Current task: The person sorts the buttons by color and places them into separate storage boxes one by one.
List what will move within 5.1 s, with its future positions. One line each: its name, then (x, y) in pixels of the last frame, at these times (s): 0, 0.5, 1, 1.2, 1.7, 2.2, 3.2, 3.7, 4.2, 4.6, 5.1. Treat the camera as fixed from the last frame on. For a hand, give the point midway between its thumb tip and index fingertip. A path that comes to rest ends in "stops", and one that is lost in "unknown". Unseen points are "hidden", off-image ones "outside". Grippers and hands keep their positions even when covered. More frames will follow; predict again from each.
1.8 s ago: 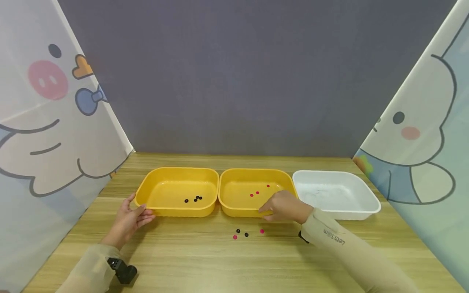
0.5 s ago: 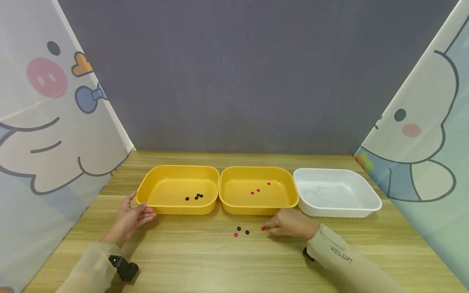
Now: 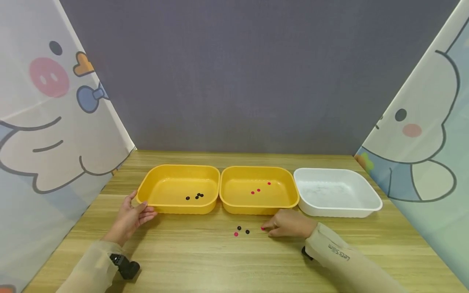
small pink button: (263, 229) (264, 230) (265, 232) (266, 232) (265, 233) (263, 234) (260, 208) (260, 193) (259, 184) (259, 180) (259, 177)
right hand: (265, 237) (268, 239) (272, 240) (271, 241) (273, 238) (270, 239) (262, 213) (262, 197) (261, 188) (262, 184) (262, 181)

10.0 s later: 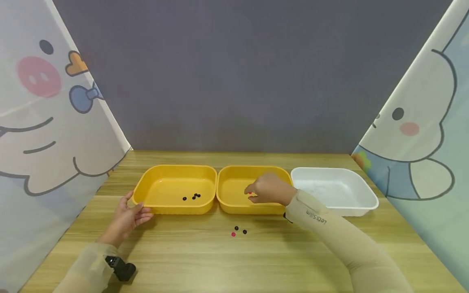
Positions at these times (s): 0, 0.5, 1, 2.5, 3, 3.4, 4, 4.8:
small pink button: (233, 234) (233, 234) (233, 234) (232, 233) (232, 235) (234, 235) (232, 224) (234, 208)
right hand: (248, 199) (241, 215) (241, 228) (235, 240) (236, 239) (238, 241) (233, 231) (234, 213)

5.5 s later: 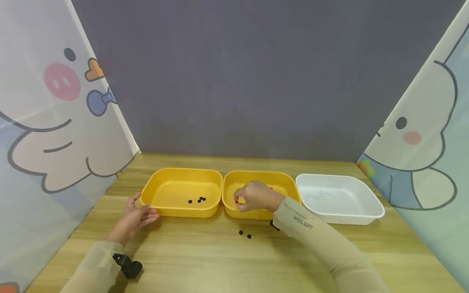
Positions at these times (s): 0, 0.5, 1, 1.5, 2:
small pink button: (237, 202) (239, 195) (240, 187) (240, 183) (237, 180)
right hand: (237, 206) (240, 198) (240, 191) (239, 187) (238, 183)

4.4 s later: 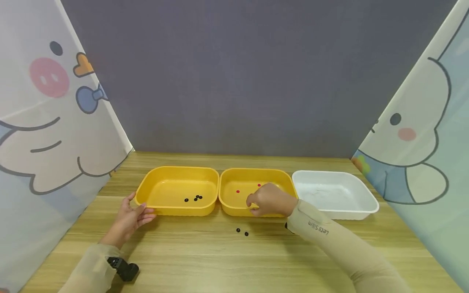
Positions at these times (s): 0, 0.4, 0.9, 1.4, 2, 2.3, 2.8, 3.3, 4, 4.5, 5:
small black button: (246, 234) (246, 234) (246, 234) (246, 234) (246, 234) (247, 234) (248, 238) (248, 238) (242, 238) (246, 224) (252, 218)
right hand: (251, 212) (251, 219) (253, 228) (253, 236) (253, 240) (253, 241) (252, 245) (253, 244) (248, 243) (247, 230) (254, 223)

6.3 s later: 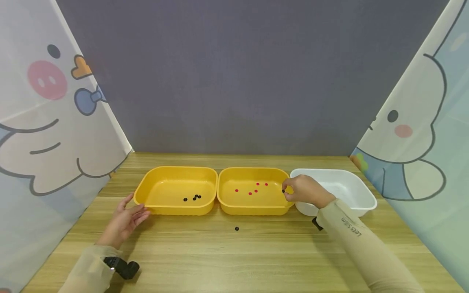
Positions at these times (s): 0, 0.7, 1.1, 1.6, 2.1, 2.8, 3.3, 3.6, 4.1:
small black button: (284, 191) (301, 178) (304, 172) (307, 168) (306, 172) (296, 186) (296, 186) hidden hidden
right hand: (287, 196) (304, 182) (308, 176) (312, 173) (310, 178) (309, 178) (303, 179) (289, 184) (271, 196)

